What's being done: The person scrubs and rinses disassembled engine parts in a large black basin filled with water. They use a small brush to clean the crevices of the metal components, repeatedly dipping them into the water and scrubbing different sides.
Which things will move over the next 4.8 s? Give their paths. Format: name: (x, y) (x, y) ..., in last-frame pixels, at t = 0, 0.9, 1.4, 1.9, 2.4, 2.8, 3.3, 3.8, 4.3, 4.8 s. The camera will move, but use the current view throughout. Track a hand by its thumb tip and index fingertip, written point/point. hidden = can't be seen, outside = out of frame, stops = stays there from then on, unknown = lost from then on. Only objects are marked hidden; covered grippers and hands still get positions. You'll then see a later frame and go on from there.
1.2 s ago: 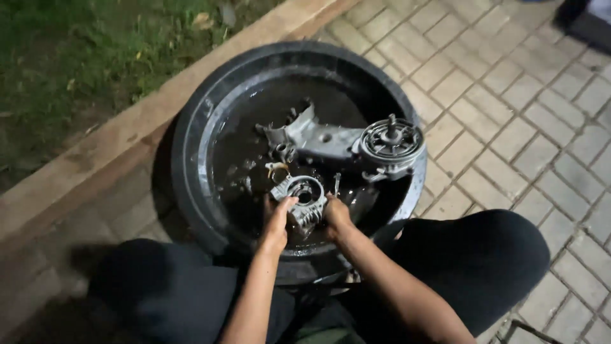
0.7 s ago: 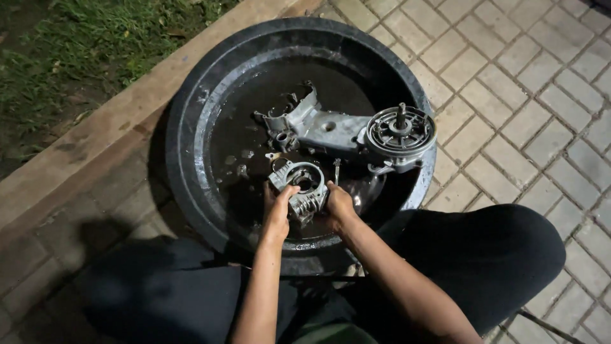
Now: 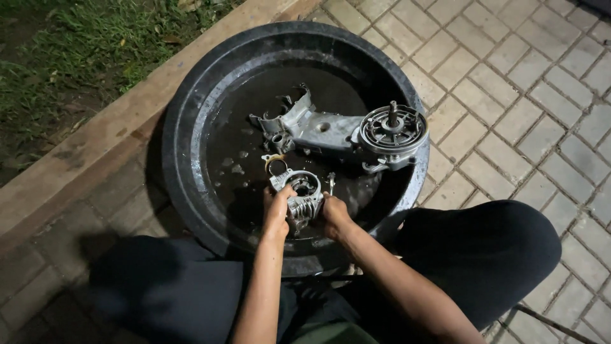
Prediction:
finned metal cylinder head: (299, 196) (294, 182) (256, 196) (249, 198) (248, 192) (251, 189) (263, 172) (263, 168) stops
small scrubbing brush: (330, 187) (338, 156) (310, 215) (273, 232) (276, 223) (310, 193) (314, 195) (303, 196) (289, 195) (287, 195)
left hand: (295, 189)/(279, 182) (295, 187)/(291, 180) (254, 198)/(257, 193) (249, 199)/(251, 198) (247, 198)/(249, 195) (254, 191)/(256, 189) (268, 170)/(271, 171) (260, 165)/(243, 169) (254, 157)/(241, 153) (252, 156)/(245, 146)
right hand: (321, 188)/(320, 198) (331, 167)/(326, 179) (318, 223)/(315, 230) (284, 252)/(276, 231) (286, 239)/(276, 229) (314, 201)/(311, 211) (305, 206)/(314, 208) (299, 202)/(301, 211) (291, 199)/(287, 199) (289, 199)/(284, 192)

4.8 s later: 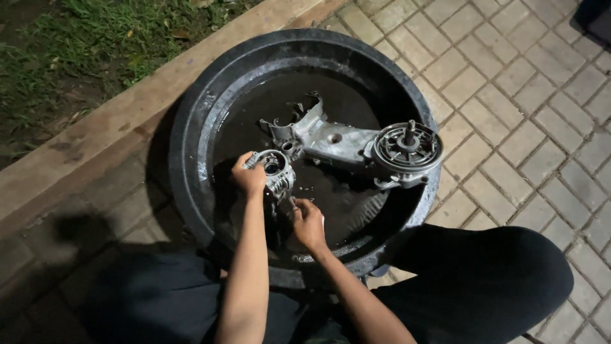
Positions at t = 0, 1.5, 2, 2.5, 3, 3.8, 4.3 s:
right hand: (296, 208)/(291, 201) (289, 211)/(288, 210) (291, 214)/(289, 211) (292, 213)/(290, 211) (293, 207)/(291, 205) (301, 210)/(301, 212) (293, 218)/(294, 217)

